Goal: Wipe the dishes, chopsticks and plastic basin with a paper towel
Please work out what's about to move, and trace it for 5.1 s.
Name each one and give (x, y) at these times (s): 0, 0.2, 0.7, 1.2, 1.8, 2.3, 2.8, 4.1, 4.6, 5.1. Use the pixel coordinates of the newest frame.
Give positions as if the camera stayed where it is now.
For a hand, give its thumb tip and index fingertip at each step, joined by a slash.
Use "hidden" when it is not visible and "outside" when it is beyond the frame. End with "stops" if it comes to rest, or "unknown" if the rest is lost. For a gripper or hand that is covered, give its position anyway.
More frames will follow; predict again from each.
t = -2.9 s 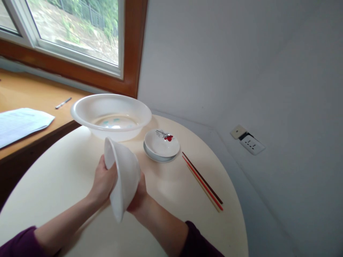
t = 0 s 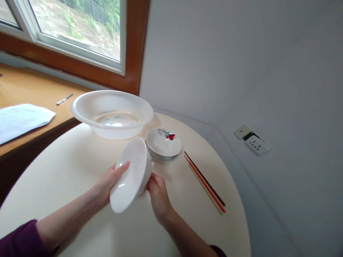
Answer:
white shallow dish: hidden (132, 176) (132, 178) (138, 186) (138, 188) (140, 185) (148, 164) (166, 139) (165, 141) (164, 142)
white paper towel: (150, 168) (153, 171) (161, 177) (179, 190) (171, 210) (174, 208) (187, 195) (176, 161) stops
right hand: (145, 180)/(144, 184) (149, 178)/(150, 185) (165, 173)/(163, 171) (173, 170)/(169, 194) (157, 188)/(167, 204) (164, 183)/(172, 197) (172, 169)/(179, 179) (174, 147)/(170, 154) stops

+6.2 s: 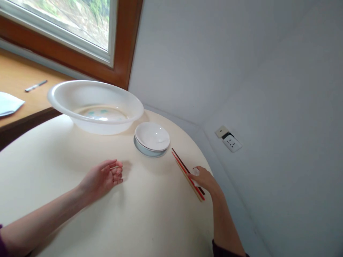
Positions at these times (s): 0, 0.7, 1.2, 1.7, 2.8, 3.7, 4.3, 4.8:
white paper towel: (196, 173) (190, 181) (195, 184) (156, 192) (151, 182) (142, 182) (173, 166) (183, 165)
dark brown chopstick: (188, 171) (187, 175) (191, 176) (153, 172) (157, 171) (154, 169) (165, 173) (159, 168)
left hand: (118, 163)/(120, 166) (118, 164)/(120, 166) (118, 164)/(120, 165) (133, 186)/(140, 186) (141, 202)/(138, 208) (140, 197)/(133, 210) (141, 194)/(134, 208) (131, 175)/(127, 181)
right hand: (189, 173)/(193, 171) (185, 179)/(190, 181) (189, 177)/(194, 184) (146, 180)/(154, 188) (160, 166)/(153, 168) (142, 188)/(140, 179) (173, 164)/(172, 162) (182, 163)/(183, 160)

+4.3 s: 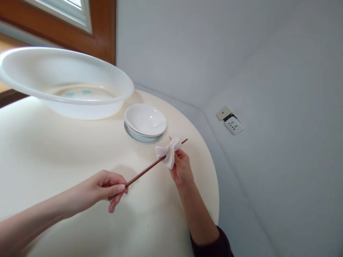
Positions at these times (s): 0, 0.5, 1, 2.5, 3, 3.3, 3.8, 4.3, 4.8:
white paper towel: (168, 152) (180, 151) (141, 173) (168, 153) (169, 154) (199, 150) (193, 157) (189, 161) (190, 161)
dark brown chopstick: (154, 165) (146, 158) (79, 150) (140, 168) (138, 165) (134, 160) (128, 157) (129, 152) (128, 152)
left hand: (131, 186)/(124, 200) (118, 165)/(115, 172) (112, 157)/(117, 158) (125, 178)/(117, 192) (121, 176)/(123, 179) (116, 171)/(120, 168) (118, 161)/(120, 159) (121, 153)/(122, 153) (119, 152)/(121, 152)
right hand: (168, 151)/(167, 148) (179, 148)/(180, 145) (138, 171)/(137, 175) (166, 150)/(164, 152) (167, 151)/(164, 152) (193, 147)/(193, 146) (193, 156)/(196, 158) (182, 163)/(186, 166) (183, 161)/(187, 163)

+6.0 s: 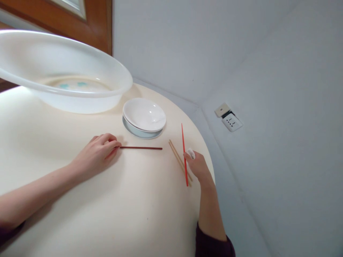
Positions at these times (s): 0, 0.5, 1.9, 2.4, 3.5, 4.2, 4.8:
white paper towel: (190, 153) (168, 160) (149, 169) (152, 171) (150, 167) (148, 161) (151, 161)
red-orange chopstick: (184, 155) (162, 150) (156, 140) (160, 144) (157, 145) (159, 150) (161, 152)
left hand: (119, 148)/(121, 149) (144, 183)/(144, 189) (137, 180)/(134, 187) (136, 182)/(133, 190) (134, 177)/(127, 187) (134, 178)/(132, 186) (135, 180)/(129, 189)
right hand: (184, 153)/(187, 160) (162, 152)/(161, 160) (144, 164)/(151, 165) (151, 159)/(153, 161) (152, 173)/(145, 156) (147, 165)/(146, 154) (146, 164)/(157, 150)

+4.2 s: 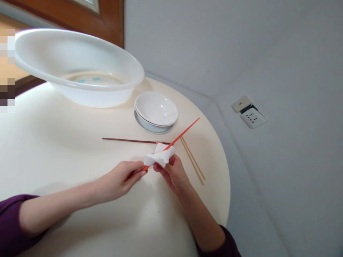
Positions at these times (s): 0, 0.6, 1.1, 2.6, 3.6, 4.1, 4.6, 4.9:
white paper towel: (160, 156) (162, 156) (161, 156) (185, 155) (142, 173) (150, 168) (148, 169) (156, 172)
red-orange chopstick: (171, 144) (173, 146) (173, 148) (136, 136) (115, 117) (158, 162) (159, 169) (160, 169)
left hand: (146, 171)/(143, 179) (146, 173)/(141, 182) (146, 174)/(139, 182) (113, 122)/(113, 127) (121, 141)/(123, 150) (141, 167)/(137, 170) (143, 175)/(137, 174) (144, 175)/(139, 173)
right hand: (159, 159)/(157, 148) (158, 158)/(168, 145) (156, 160)/(166, 142) (182, 157)/(181, 152) (146, 176)/(144, 162) (145, 172)/(160, 146) (146, 167)/(143, 162) (163, 155)/(158, 155)

